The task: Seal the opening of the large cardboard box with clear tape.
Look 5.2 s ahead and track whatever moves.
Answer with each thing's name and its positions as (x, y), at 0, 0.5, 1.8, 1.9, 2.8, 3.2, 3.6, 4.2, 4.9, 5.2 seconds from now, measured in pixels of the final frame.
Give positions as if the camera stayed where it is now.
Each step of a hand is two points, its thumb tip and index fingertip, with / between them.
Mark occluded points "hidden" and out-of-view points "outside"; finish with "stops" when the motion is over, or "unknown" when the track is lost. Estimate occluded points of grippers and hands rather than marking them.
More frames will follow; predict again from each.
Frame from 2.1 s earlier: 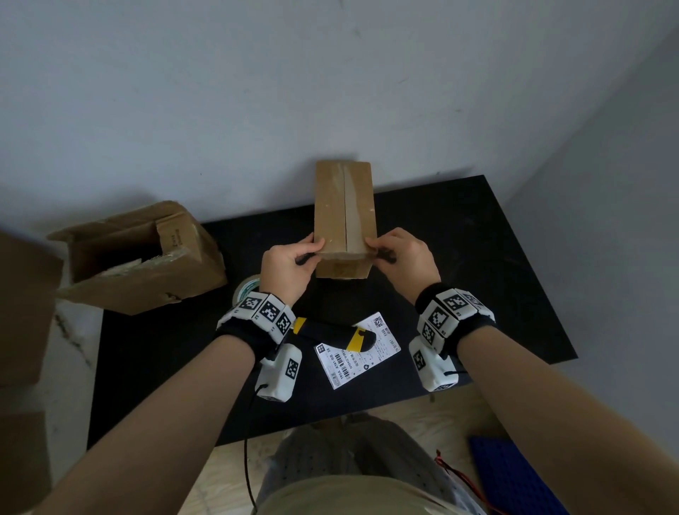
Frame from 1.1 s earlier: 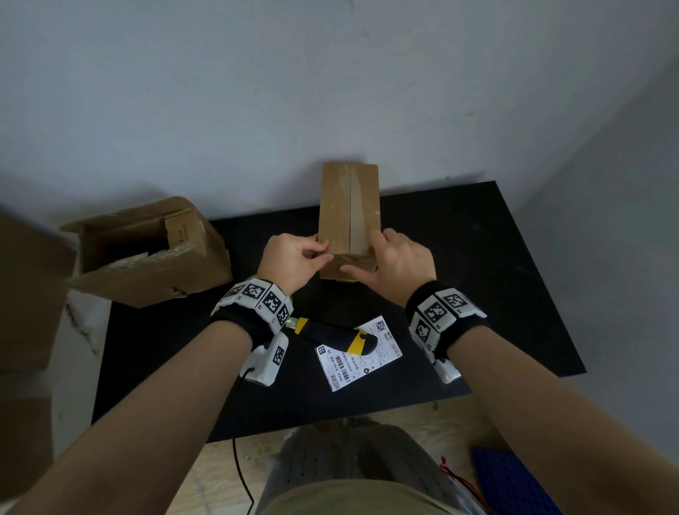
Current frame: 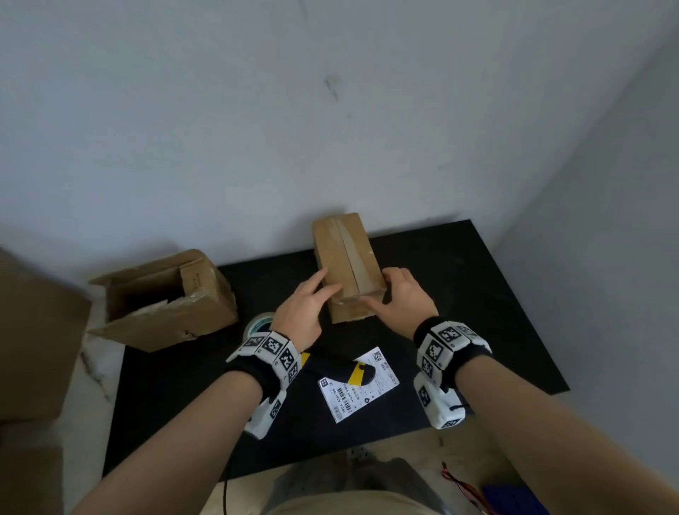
roll of clear tape with green core: (261, 328) (261, 328) (261, 328) (261, 328) (261, 328) (261, 328) (261, 328) (245, 351) (261, 331) (266, 331)
left hand: (314, 312)/(341, 279) (317, 289)/(344, 257) (318, 260)/(307, 249) (306, 264)/(304, 257) (327, 307)/(324, 295) (277, 344)/(277, 336) (253, 380)/(266, 340) (251, 367)/(258, 359) (271, 355)/(275, 340) (278, 355)/(283, 338)
right hand: (361, 297)/(382, 269) (330, 300)/(377, 259) (358, 315)/(358, 290) (356, 314)/(357, 289) (379, 293)/(382, 272) (367, 318)/(365, 310) (322, 374)/(318, 357) (317, 378)/(314, 360) (293, 335)/(295, 330) (303, 333)/(303, 328)

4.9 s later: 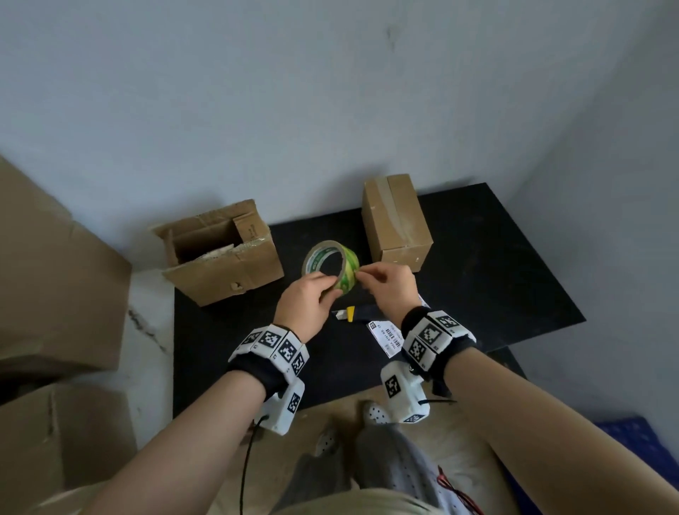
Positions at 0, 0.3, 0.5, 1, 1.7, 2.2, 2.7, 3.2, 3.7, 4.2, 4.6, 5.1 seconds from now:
roll of clear tape with green core: (331, 267) (340, 262) (346, 262) (354, 282) (365, 282) (371, 277) (344, 262) (338, 263) (341, 262) (342, 263) (348, 260) (342, 265)
left hand: (340, 288)/(340, 277) (351, 284)/(352, 272) (351, 280)/(352, 270) (355, 280)/(356, 282) (373, 279)/(374, 279) (374, 262)/(371, 272) (359, 241)/(346, 258) (351, 245)/(342, 258) (355, 244)/(345, 257) (358, 246)/(346, 261) (364, 242)/(354, 258) (353, 250)/(353, 249)
right hand: (358, 271)/(357, 268) (373, 264)/(370, 261) (375, 261)/(372, 261) (375, 261)/(377, 265) (403, 263)/(406, 255) (417, 250)/(418, 250) (452, 234)/(451, 235) (436, 234)/(439, 238) (438, 238)/(443, 241) (438, 236)/(442, 241) (437, 231)/(449, 213) (381, 268)/(382, 236)

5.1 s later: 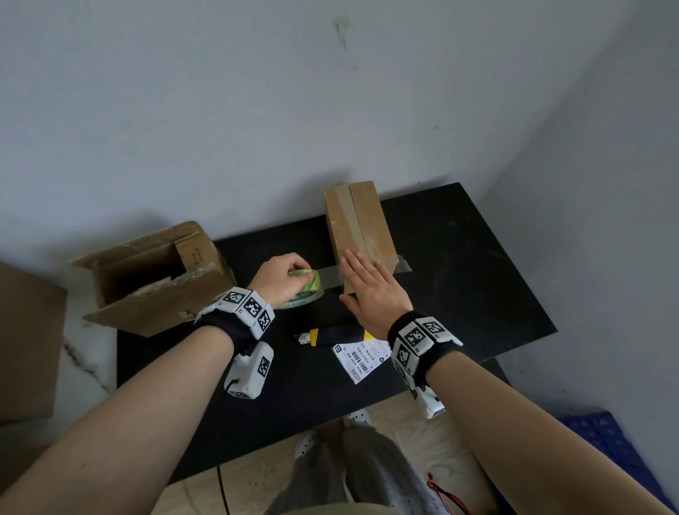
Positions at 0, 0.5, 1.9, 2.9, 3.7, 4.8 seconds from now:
roll of clear tape with green core: (301, 288) (299, 290) (305, 293) (314, 289) (319, 288) (320, 288)
black and yellow utility knife: (336, 336) (333, 336) (348, 323) (345, 330) (345, 322) (367, 341)
right hand: (342, 292)/(343, 256) (337, 331)/(332, 311) (343, 317)/(337, 302) (346, 342)/(348, 319) (342, 314)/(337, 302) (358, 315)/(354, 288)

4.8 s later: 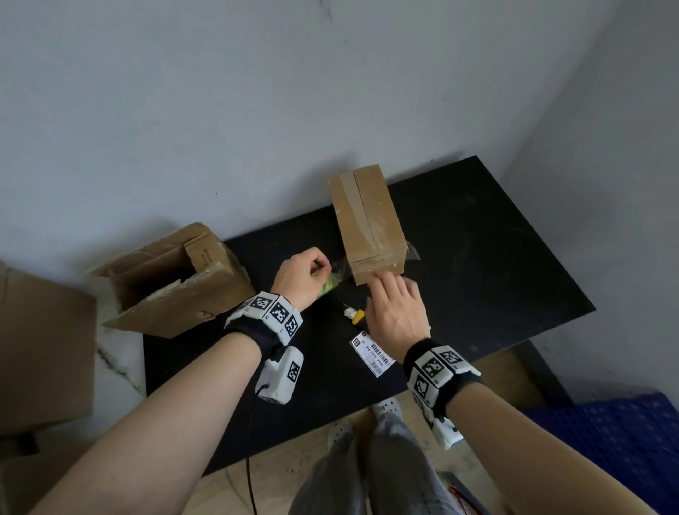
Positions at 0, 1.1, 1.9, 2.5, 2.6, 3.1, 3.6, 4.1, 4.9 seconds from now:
roll of clear tape with green core: (325, 281) (304, 296) (328, 310) (354, 325) stops
left hand: (329, 266)/(328, 265) (323, 295)/(318, 282) (329, 302)/(327, 283) (352, 252)/(344, 247) (349, 258)/(343, 252) (350, 273)/(352, 245) (349, 272)/(357, 248) (364, 266)/(356, 247) (355, 265)/(355, 247)
right hand: (372, 306)/(365, 278) (387, 286)/(367, 241) (421, 302)/(401, 258) (416, 276)/(409, 232) (420, 274)/(408, 235) (409, 251)/(396, 231) (418, 251)/(398, 234) (402, 251)/(396, 235) (373, 264)/(358, 238)

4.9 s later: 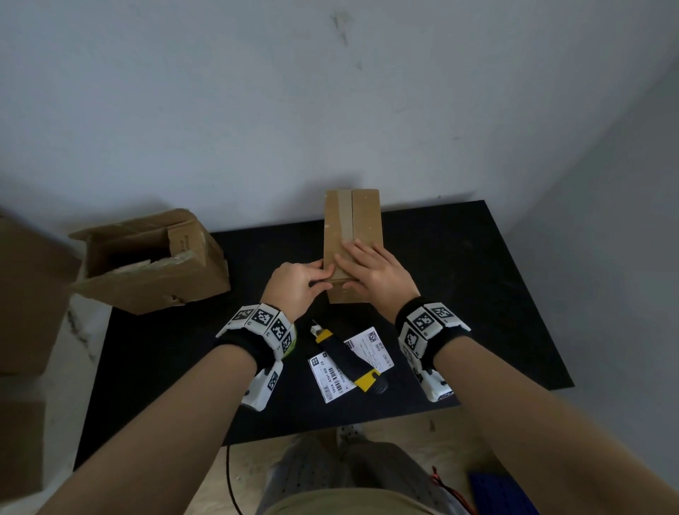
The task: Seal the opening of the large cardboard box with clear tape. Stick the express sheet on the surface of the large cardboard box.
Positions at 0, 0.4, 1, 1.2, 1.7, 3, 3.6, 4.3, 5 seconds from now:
closed brown cardboard box: (353, 240) (355, 245) (355, 245) (347, 242) (335, 237) (341, 252) stops
white printed express label: (350, 364) (350, 364) (350, 364) (350, 364) (350, 364) (350, 364) (352, 364) (368, 362) (389, 352)
left hand: (329, 285)/(334, 267) (329, 285)/(336, 266) (322, 272)/(335, 254) (348, 261)/(330, 259) (344, 259)/(316, 263) (307, 332)/(316, 319) (329, 392)/(341, 370) (351, 372)/(352, 346) (359, 390)/(363, 357)
right hand: (348, 289)/(339, 259) (384, 282)/(377, 245) (384, 286)/(383, 254) (384, 282)/(371, 254) (373, 279)/(375, 268) (376, 330)/(384, 308) (381, 351)/(385, 333) (373, 350)/(381, 352) (415, 336)/(414, 331)

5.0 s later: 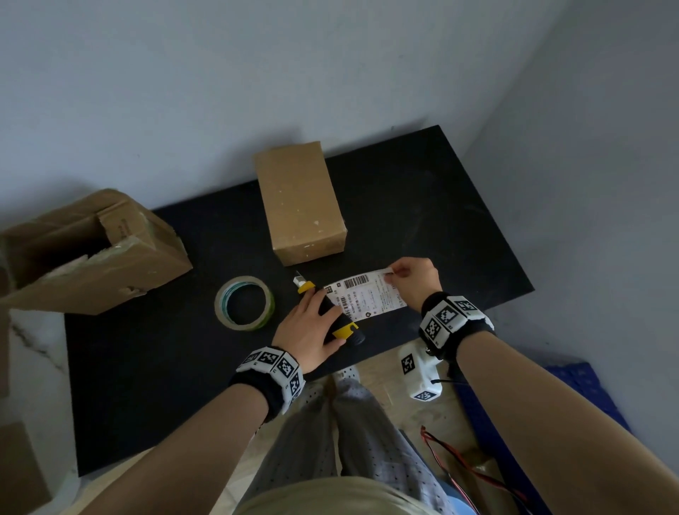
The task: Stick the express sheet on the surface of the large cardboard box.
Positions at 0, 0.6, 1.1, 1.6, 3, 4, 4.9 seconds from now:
white printed express label: (366, 294) (389, 268) (342, 234) (310, 193) (306, 228) (259, 237) (288, 175)
white label backing paper: hidden hidden hidden hidden (250, 250) (219, 269) hidden
left hand: (344, 336)/(342, 304) (342, 248)/(339, 226) (292, 223)/(295, 227) (290, 188)/(294, 193) (207, 265)/(213, 255) (244, 274)/(227, 245) (288, 219)/(285, 204)
right hand: (389, 275)/(387, 270) (417, 237)/(415, 233) (375, 201)/(377, 183) (303, 198)/(302, 185) (351, 201)/(348, 197) (303, 199)/(297, 193) (317, 208)/(320, 202)

